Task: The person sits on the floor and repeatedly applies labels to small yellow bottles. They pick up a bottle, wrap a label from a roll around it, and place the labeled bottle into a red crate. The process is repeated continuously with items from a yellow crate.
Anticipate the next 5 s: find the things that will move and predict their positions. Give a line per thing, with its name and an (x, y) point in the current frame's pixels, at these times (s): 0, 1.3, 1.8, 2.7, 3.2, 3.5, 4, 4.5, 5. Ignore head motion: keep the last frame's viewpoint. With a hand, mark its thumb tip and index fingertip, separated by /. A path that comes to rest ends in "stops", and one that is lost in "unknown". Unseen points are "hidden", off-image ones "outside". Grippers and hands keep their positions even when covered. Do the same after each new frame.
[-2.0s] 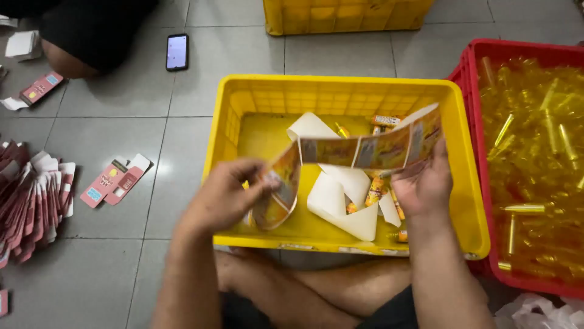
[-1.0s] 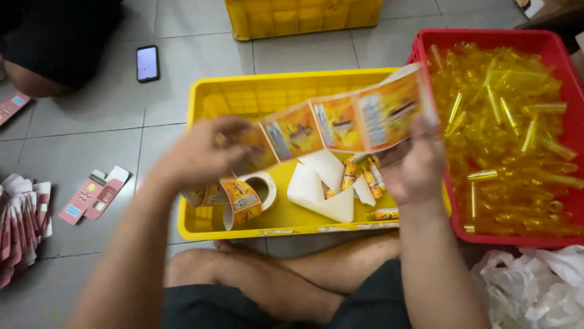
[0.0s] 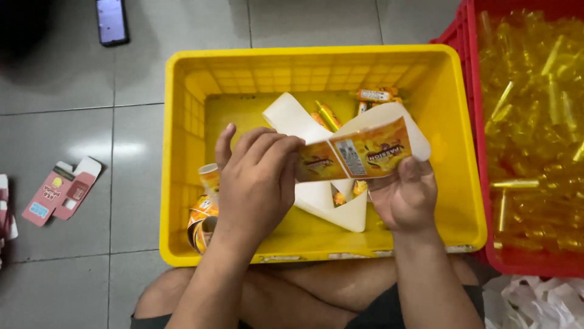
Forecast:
roll of orange labels with white backing strip: (306, 164) (281, 180) (279, 172) (284, 186) (270, 188) (268, 190) (270, 192) (272, 179) (240, 184)
orange Passion label: (374, 151) (326, 166) (316, 164) (321, 160) (305, 180) (318, 189) (322, 188) (419, 151) (388, 216)
orange Passion label: (318, 162) hidden hidden hidden hidden hidden hidden (293, 186) (288, 173)
left hand: (296, 149)/(303, 143) (301, 192)/(303, 174) (307, 192)/(314, 184) (304, 194)/(305, 192) (301, 199)/(296, 205) (300, 201)/(300, 208) (303, 204)/(308, 211) (282, 203)/(276, 164) (379, 220)/(365, 182)
right hand: (409, 163)/(398, 141) (368, 154)/(397, 144) (309, 188)/(318, 168) (314, 185)/(317, 167) (305, 198)/(307, 173) (321, 203)/(313, 178) (329, 190)/(312, 183) (436, 161)/(428, 151) (415, 254)/(437, 204)

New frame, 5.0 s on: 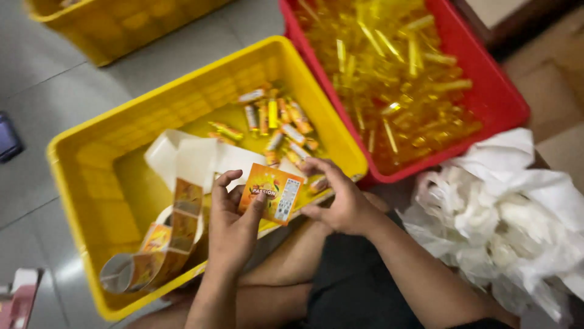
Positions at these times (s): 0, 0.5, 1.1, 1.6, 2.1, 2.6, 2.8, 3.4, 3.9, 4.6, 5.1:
orange Passion label: (271, 193) (422, 146) (435, 139) (344, 154) (210, 192) (241, 189) (244, 188) (235, 187) (237, 187) (222, 200) (223, 204)
small yellow bottle: hidden hidden (390, 113) (292, 141) (163, 198) (171, 198) (167, 201) (184, 200) (191, 200) (191, 202) (184, 209)
left hand: (262, 199)/(241, 175) (398, 154)/(387, 130) (386, 128)/(389, 115) (294, 162)/(284, 140) (169, 215)/(159, 195) (164, 208)/(172, 189) (169, 206)/(171, 191) (174, 206)/(177, 188) (176, 202)/(179, 183) (175, 202)/(185, 177) (166, 206)/(183, 177)
right hand: (305, 212)/(307, 166) (427, 153)/(424, 151) (443, 142)/(438, 140) (347, 157)/(343, 147) (217, 201)/(216, 184) (242, 180)/(243, 182) (247, 179)/(246, 178) (233, 180)/(236, 178) (237, 174)/(234, 173) (219, 189)/(220, 192) (218, 191)/(221, 192)

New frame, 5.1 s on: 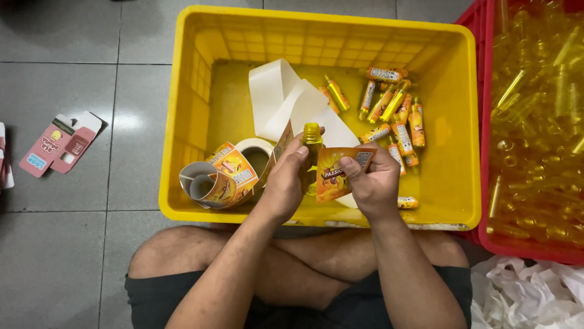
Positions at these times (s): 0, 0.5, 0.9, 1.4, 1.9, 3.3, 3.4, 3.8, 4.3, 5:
orange Passion label: (343, 173) (336, 173) (336, 173) (336, 174) (335, 174) (336, 179) (334, 178) (334, 180) (343, 189) (344, 189)
small yellow bottle: (312, 159) (312, 159) (314, 161) (316, 163) (317, 164) (320, 172) (317, 172) (319, 173) (331, 186) (331, 186)
left hand: (302, 149)/(323, 124) (301, 150)/(320, 126) (304, 152)/(326, 129) (304, 156)/(326, 131) (304, 158)/(328, 132) (334, 185)/(327, 141) (316, 163)/(330, 146) (331, 179)/(336, 145) (340, 208)/(347, 162) (339, 209)/(344, 162)
right hand: (346, 158)/(347, 160) (339, 161)/(343, 162) (339, 162)/(343, 162) (339, 163)/(342, 163) (337, 163)/(341, 163) (366, 152)/(354, 171) (365, 153)/(353, 172) (363, 154)/(353, 175) (368, 153)/(357, 176) (367, 153)/(362, 178)

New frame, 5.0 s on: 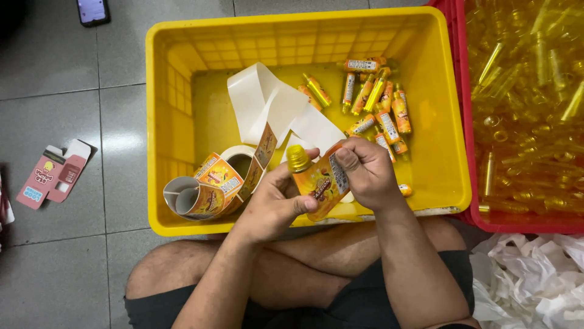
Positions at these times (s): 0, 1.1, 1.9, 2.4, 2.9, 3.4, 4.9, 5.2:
roll of orange labels with white backing strip: (235, 171) (235, 171) (235, 171) (235, 171) (235, 171) (235, 171) (259, 162) (253, 162)
orange Passion label: (322, 185) (320, 190) (312, 185) (306, 185) (291, 169) (299, 159) (341, 69) (341, 69)
small yellow bottle: (308, 183) (314, 188) (308, 181) (299, 180) (285, 169) (294, 159) (339, 69) (339, 69)
orange Passion label: (266, 144) (266, 144) (266, 144) (266, 144) (266, 144) hidden (300, 128) (300, 138)
left hand: (317, 206)/(320, 157) (313, 207)/(317, 177) (306, 192)/(314, 162) (307, 198)/(303, 166) (289, 169)/(280, 164) (296, 164)/(286, 139) (267, 159)/(272, 145) (276, 169)/(286, 158)
right hand: (342, 145)/(340, 171) (329, 156)/(329, 180) (323, 159)/(325, 175) (299, 181)/(311, 167) (300, 178)/(301, 158) (319, 155)/(316, 147) (310, 140)/(334, 125) (279, 162)/(291, 142)

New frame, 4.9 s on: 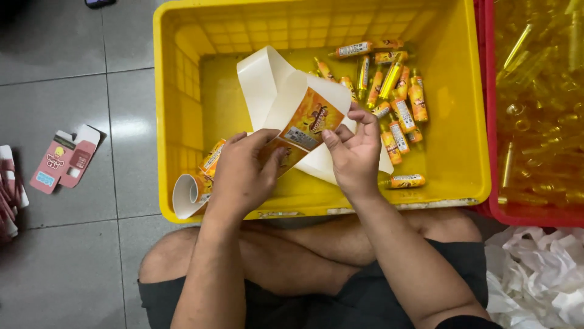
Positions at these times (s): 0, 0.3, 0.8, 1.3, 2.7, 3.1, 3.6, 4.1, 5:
roll of orange labels with white backing strip: (269, 155) (263, 155) (260, 161) (263, 159) (239, 166) stops
orange Passion label: (312, 120) (315, 130) (298, 157) (437, 146) outside outside (446, 198) (303, 189) (300, 180)
small yellow bottle: hidden hidden hidden hidden hidden (526, 151) (326, 170) (270, 159) (284, 166)
left hand: (278, 153)/(283, 138) (286, 164)/(298, 152) (287, 166)/(302, 153) (280, 164)/(262, 126) (488, 124)/(482, 122) (517, 165)/(527, 143) (333, 183)/(308, 135) (260, 164)/(266, 129) (270, 163)/(292, 135)
right hand: (323, 132)/(349, 117) (290, 157)/(303, 135) (304, 151)/(292, 147) (424, 137)/(415, 124) outside/(583, 199) outside (422, 166)/(412, 170) (325, 162)/(322, 181) (323, 157)/(315, 178)

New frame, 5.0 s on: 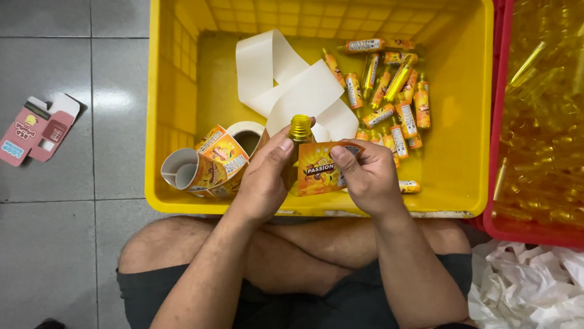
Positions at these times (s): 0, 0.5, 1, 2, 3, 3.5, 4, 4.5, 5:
orange Passion label: (327, 167) (329, 168) (328, 167) (319, 167) (331, 169) (334, 168) (332, 183) stops
small yellow bottle: (299, 151) (301, 155) (303, 155) (298, 159) (304, 162) (310, 160) (316, 178) (323, 184) (324, 182)
left hand: (286, 146)/(309, 118) (291, 149)/(315, 120) (293, 151)/(316, 121) (319, 173)/(309, 130) (336, 214)/(303, 123) (320, 182)/(314, 117) (311, 204)/(322, 163) (318, 209)/(330, 162) (314, 198)/(326, 170)
right hand: (340, 146)/(328, 167) (342, 147)/(333, 172) (339, 146)/(326, 167) (343, 142)/(341, 168) (354, 142)/(360, 170) (357, 140)/(357, 168) (354, 151)/(353, 178) (351, 157)/(352, 182) (345, 159)/(347, 182)

